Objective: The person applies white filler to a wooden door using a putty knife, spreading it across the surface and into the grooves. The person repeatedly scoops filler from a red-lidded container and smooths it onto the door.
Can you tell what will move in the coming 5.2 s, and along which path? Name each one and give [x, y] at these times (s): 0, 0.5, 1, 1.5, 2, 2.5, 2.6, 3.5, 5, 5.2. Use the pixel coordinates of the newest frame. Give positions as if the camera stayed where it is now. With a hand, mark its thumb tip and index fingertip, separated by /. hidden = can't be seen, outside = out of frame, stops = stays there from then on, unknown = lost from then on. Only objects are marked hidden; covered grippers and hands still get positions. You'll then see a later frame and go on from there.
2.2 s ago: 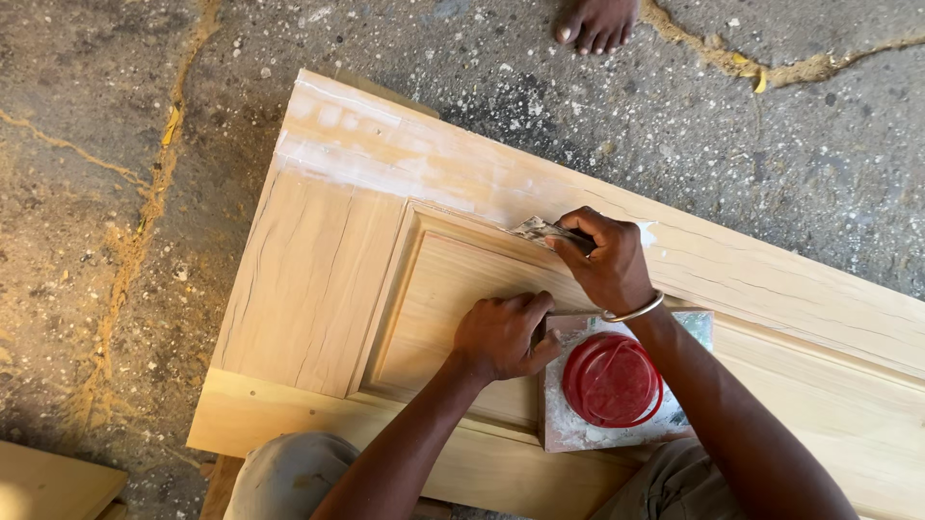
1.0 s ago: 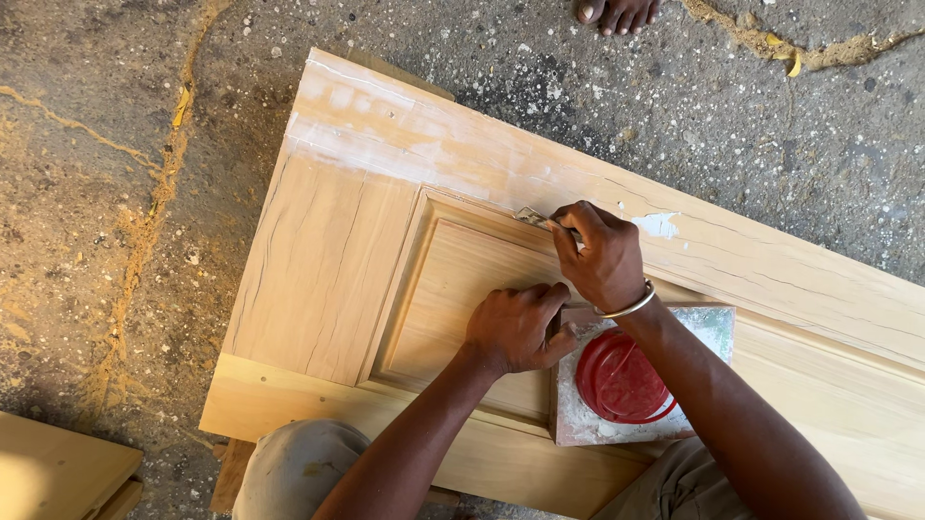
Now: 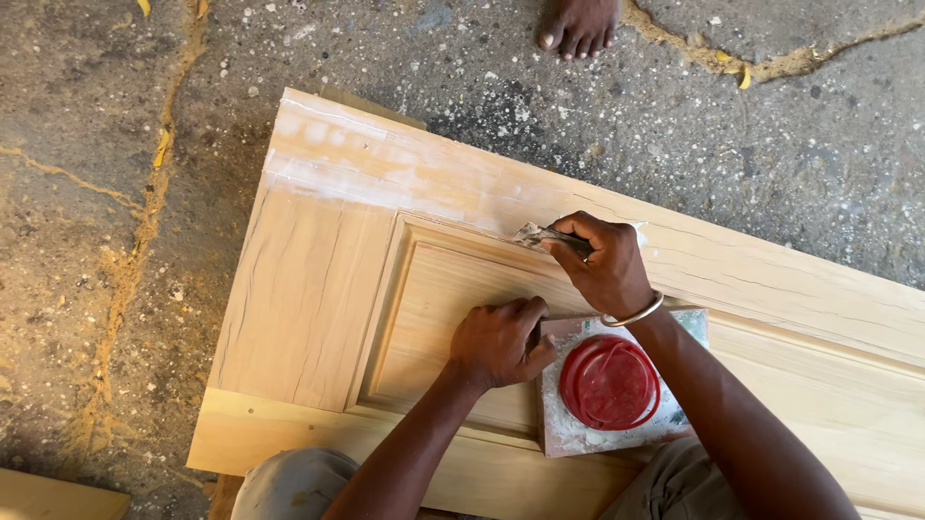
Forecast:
metal putty knife: [543, 235] [534, 241] [519, 250] [516, 236] [537, 205] [561, 253] [579, 227] [468, 213] [572, 185] [598, 190]
right hand: [548, 240]/[561, 236] [543, 243]/[549, 235] [539, 257]/[535, 252] [532, 243]/[530, 239] [545, 212]/[557, 206] [572, 251]/[579, 254] [587, 234]/[594, 229] [481, 218]/[499, 216] [584, 195]/[590, 183] [614, 201]/[601, 192]

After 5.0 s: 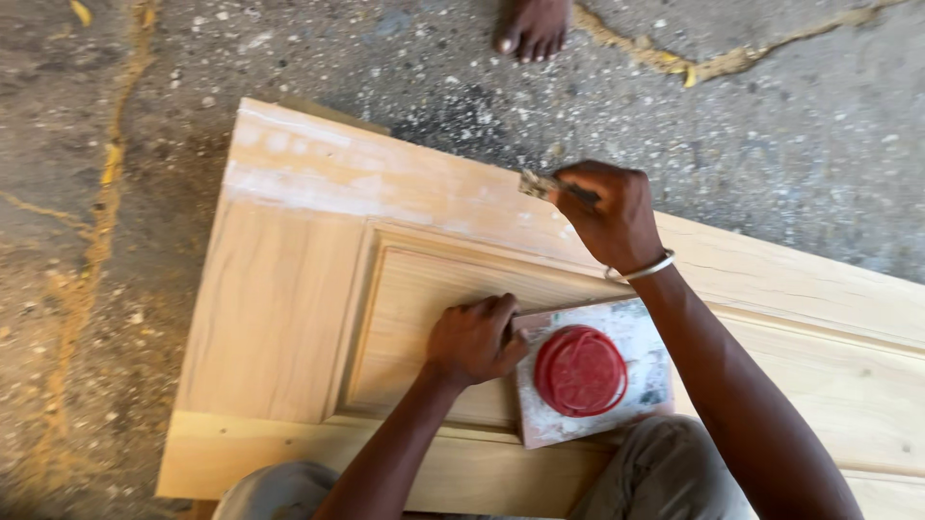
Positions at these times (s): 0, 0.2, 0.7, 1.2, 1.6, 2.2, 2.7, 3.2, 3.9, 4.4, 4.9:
metal putty knife: [546, 186] [571, 190] [528, 206] [633, 221] [731, 323] [656, 365] [653, 327] [662, 361] [664, 321] [668, 302] [726, 340]
left hand: [521, 332]/[510, 314] [524, 331]/[515, 311] [518, 316]/[510, 299] [516, 307]/[508, 290] [518, 278]/[504, 266] [516, 267]/[500, 263] [518, 267]/[502, 257] [521, 265]/[506, 257] [524, 263]/[508, 253] [522, 264]/[504, 257] [530, 268]/[515, 256]
right hand: [558, 196]/[562, 185] [586, 200]/[574, 192] [541, 194]/[523, 205] [667, 217]/[632, 218] [742, 329]/[728, 313] [685, 381]/[660, 351] [684, 332]/[648, 328] [673, 379]/[651, 360] [679, 331]/[666, 322] [688, 314]/[668, 303] [734, 348]/[729, 327]

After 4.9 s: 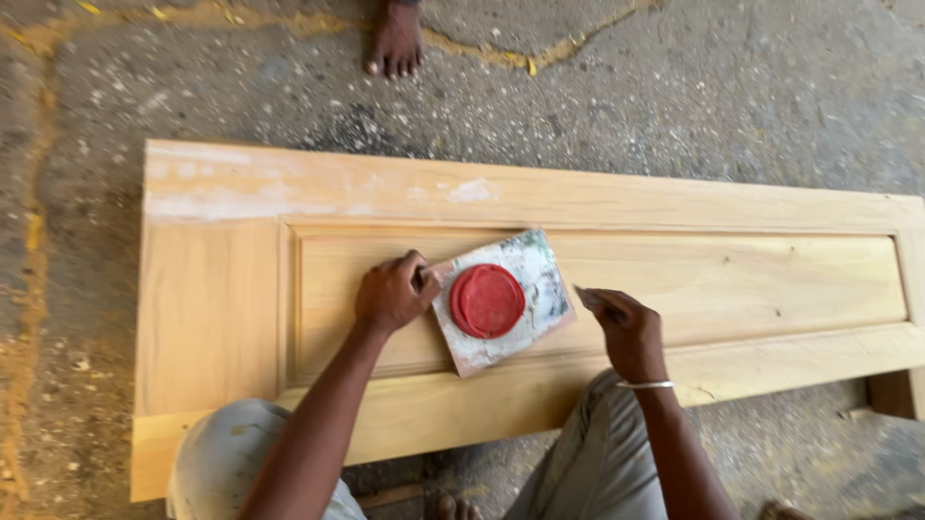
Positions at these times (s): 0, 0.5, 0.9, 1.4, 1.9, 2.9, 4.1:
metal putty knife: [590, 299] [485, 199] [504, 172] [462, 191] [431, 144] [426, 204] [473, 194]
left hand: [435, 275]/[423, 268] [421, 294]/[411, 284] [419, 290]/[413, 277] [422, 299]/[416, 276] [418, 298]/[413, 279] [433, 297]/[426, 275] [426, 288]/[419, 267]
right hand: [596, 304]/[590, 289] [490, 211]/[485, 192] [506, 173]/[508, 178] [478, 163]/[480, 171] [436, 140]/[443, 152] [437, 195]/[422, 190] [483, 199]/[470, 199]

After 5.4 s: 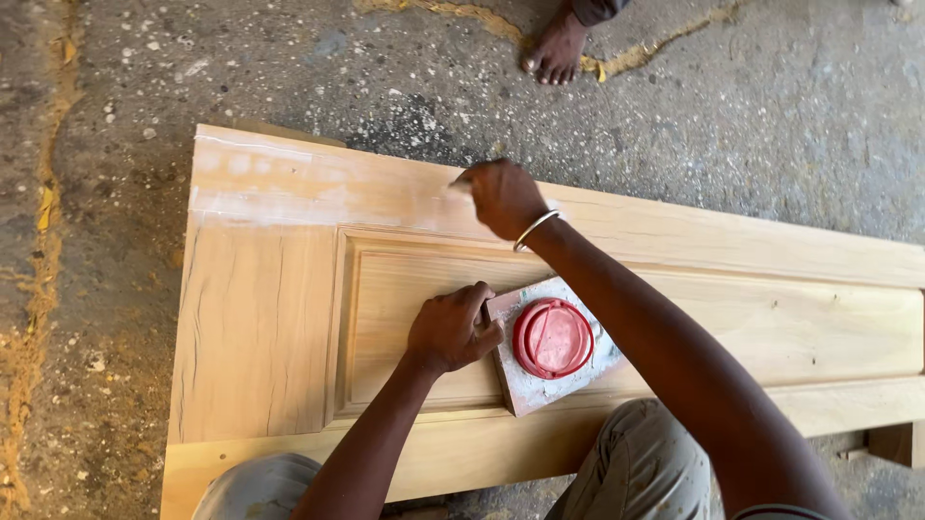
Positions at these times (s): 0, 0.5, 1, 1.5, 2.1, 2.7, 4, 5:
metal putty knife: [461, 185] [482, 194] [532, 174] [544, 214] [570, 224] hidden [627, 366] outside
left hand: [497, 325]/[488, 298] [505, 326]/[493, 301] [507, 325]/[496, 297] [505, 324]/[497, 295] [508, 324]/[498, 294] [505, 315]/[488, 300] [501, 306]/[490, 293] [166, 449]/[158, 452]
right hand: [474, 192]/[459, 192] [509, 200]/[491, 200] [537, 188]/[527, 183] [554, 207]/[542, 204] [579, 226]/[569, 222] [413, 161]/[425, 157] [649, 380]/[616, 365] outside

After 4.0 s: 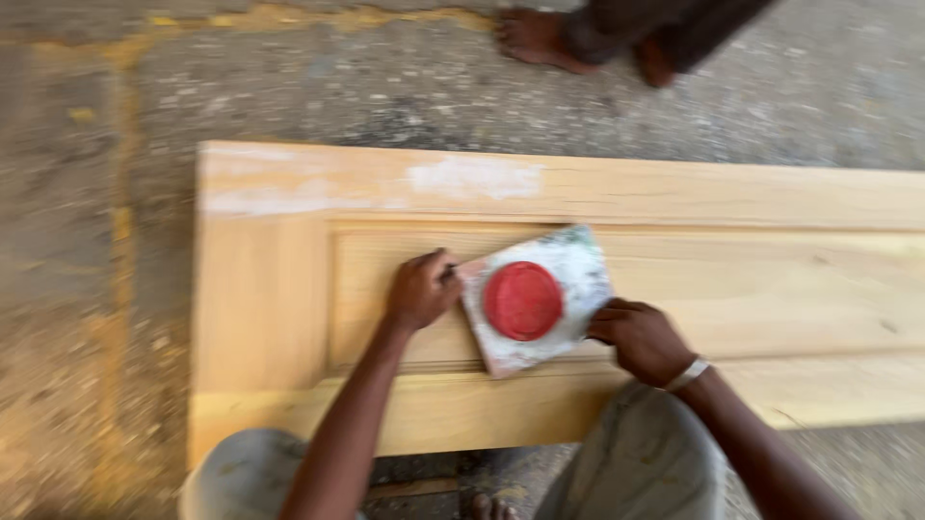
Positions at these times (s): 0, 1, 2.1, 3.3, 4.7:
metal putty knife: [594, 331] [304, 416] [244, 407] [184, 360] [237, 348]
left hand: [461, 277]/[453, 268] [208, 382]/[212, 393] [22, 385]/[53, 367] outside/[16, 367] [11, 380]/[33, 363]
right hand: [616, 343]/[583, 330] [313, 411]/[305, 405] [264, 439]/[243, 421] [183, 356]/[194, 352] [243, 361]/[238, 357]

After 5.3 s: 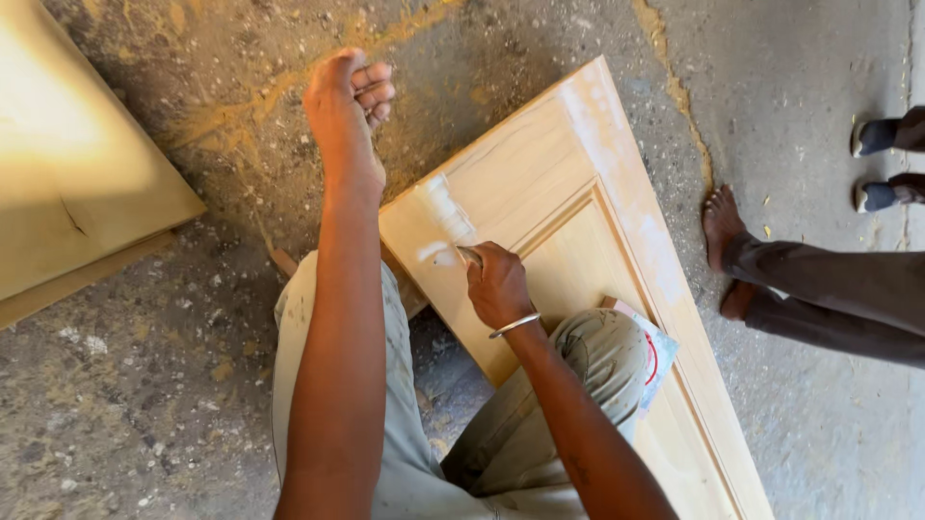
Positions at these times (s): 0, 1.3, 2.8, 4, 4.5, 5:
metal putty knife: [470, 256] [489, 247] [478, 190] [506, 155] [530, 129] [528, 124]
left hand: [338, 70]/[352, 71] [346, 62]/[357, 66] [364, 66]/[381, 73] [391, 71]/[403, 83] stops
right hand: [475, 263]/[470, 255] [488, 256]/[490, 245] [496, 191]/[475, 182] [527, 157]/[503, 144] [553, 134]/[530, 120] [536, 145]/[530, 126]

